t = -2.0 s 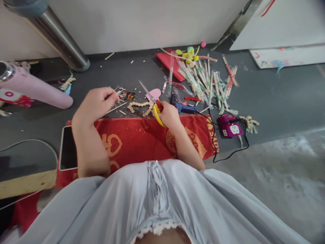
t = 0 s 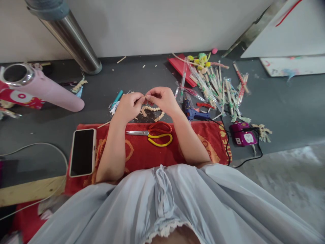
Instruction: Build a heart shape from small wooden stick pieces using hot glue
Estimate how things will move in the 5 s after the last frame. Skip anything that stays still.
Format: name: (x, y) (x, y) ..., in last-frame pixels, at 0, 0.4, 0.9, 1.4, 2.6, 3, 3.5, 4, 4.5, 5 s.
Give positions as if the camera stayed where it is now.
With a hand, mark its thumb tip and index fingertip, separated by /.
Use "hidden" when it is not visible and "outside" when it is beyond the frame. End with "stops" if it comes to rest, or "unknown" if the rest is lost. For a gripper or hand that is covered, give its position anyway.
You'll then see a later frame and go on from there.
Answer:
short wooden stick: hidden hidden hidden hidden (136, 97) (138, 108) (129, 100) (150, 103) (164, 115) (147, 108)
left hand: (143, 99)/(140, 106) (143, 97)/(141, 105) (148, 97)/(142, 106) (145, 100)/(139, 109) (148, 97)/(145, 101) (162, 116)/(159, 111) (150, 96)/(146, 101) (156, 104)/(163, 92) (159, 113)/(173, 107) (151, 107)/(158, 93)
right hand: (144, 97)/(145, 100) (144, 96)/(145, 97) (146, 96)/(147, 98) (145, 100)/(146, 101) (151, 93)/(157, 94) (148, 112)/(164, 111) (146, 96)/(156, 102) (152, 81)/(151, 83) (154, 82)/(157, 84) (157, 83)/(156, 85)

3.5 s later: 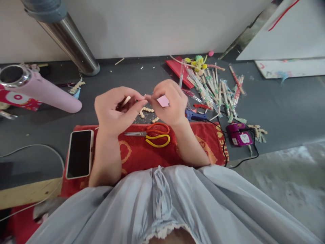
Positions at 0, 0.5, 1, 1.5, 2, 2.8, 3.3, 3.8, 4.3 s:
scissors with yellow and red handles: (146, 134) (146, 134) (146, 134) (146, 134) (146, 134) (147, 133) (145, 134) (155, 113) (153, 108)
short wooden stick: (125, 102) (147, 105) (161, 116) (145, 109) (132, 103) (129, 101) (128, 101) (116, 90) (128, 88)
left hand: (147, 98)/(143, 102) (153, 106)/(160, 94) (157, 115)/(170, 108) (148, 108)/(156, 94) (133, 105)/(132, 104) (131, 105)/(130, 109) (129, 106)/(129, 108) (116, 93)/(122, 96) (126, 91)/(133, 97)
right hand: (142, 97)/(153, 103) (149, 83)/(149, 85) (152, 83)/(155, 86) (154, 84)/(154, 87) (156, 84)/(152, 87) (161, 137)/(157, 131) (160, 137)/(151, 128) (158, 129)/(156, 112) (144, 123)/(153, 105)

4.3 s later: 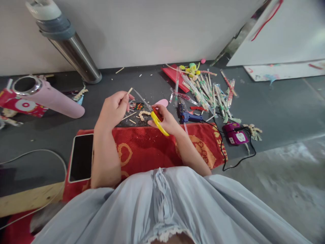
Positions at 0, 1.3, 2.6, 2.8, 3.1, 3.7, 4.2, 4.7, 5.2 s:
scissors with yellow and red handles: (152, 110) (153, 116) (154, 115) (155, 115) (155, 115) (155, 116) (156, 113) (159, 114) (159, 114)
short wooden stick: (128, 93) (141, 102) (143, 102) (145, 102) (147, 104) (146, 105) (149, 100) (153, 104) (153, 103)
left hand: (127, 95)/(133, 101) (140, 104)/(135, 112) (142, 104)/(139, 113) (143, 105)/(138, 113) (146, 106)/(141, 114) (145, 108)/(142, 115) (146, 103)/(147, 106) (150, 107)/(146, 115) (150, 106)/(149, 112)
right hand: (144, 124)/(152, 108) (147, 122)/(153, 114) (150, 121)/(156, 119) (149, 121)/(157, 120) (147, 120)/(156, 120) (148, 120)/(156, 123) (150, 118)/(157, 118) stops

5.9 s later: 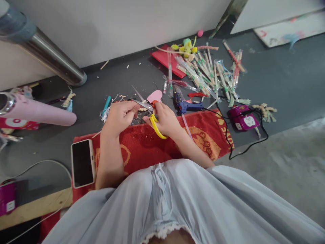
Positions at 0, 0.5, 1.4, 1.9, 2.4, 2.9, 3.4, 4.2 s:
left hand: (138, 106)/(136, 116) (138, 106)/(134, 117) (137, 110)/(137, 120) (138, 106)/(134, 119) (138, 104)/(141, 108) (140, 106)/(142, 112) (141, 106)/(140, 113) (127, 104)/(131, 100)
right hand: (141, 117)/(151, 111) (141, 116)/(152, 115) (141, 119)/(151, 113) (140, 117)/(151, 114) (142, 113)/(152, 113) (142, 115)/(152, 111) (144, 114)/(154, 113) (144, 112)/(156, 117)

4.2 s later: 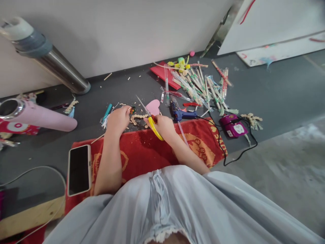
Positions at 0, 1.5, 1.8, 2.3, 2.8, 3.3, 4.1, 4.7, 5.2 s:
left hand: (128, 111)/(131, 108) (139, 112)/(139, 119) (140, 113)/(140, 119) (139, 113)/(139, 120) (138, 110)/(140, 112) (139, 113)/(140, 116) (139, 113)/(140, 117) (141, 113)/(139, 123) (139, 114)/(139, 121)
right hand: (143, 119)/(154, 124) (142, 122)/(151, 120) (141, 122)/(151, 120) (142, 122)/(152, 124) (143, 121)/(152, 122) stops

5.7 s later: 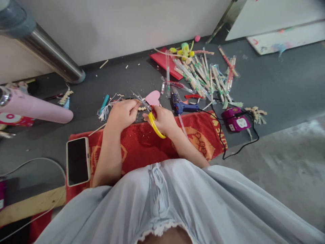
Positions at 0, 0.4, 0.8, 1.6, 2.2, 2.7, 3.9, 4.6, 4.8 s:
left hand: (138, 104)/(137, 111) (138, 102)/(137, 111) (140, 102)/(138, 111) (139, 106)/(141, 110) (140, 106)/(141, 114) (140, 105)/(140, 114) (141, 108)/(141, 117) (138, 105)/(140, 113) (140, 104)/(141, 105)

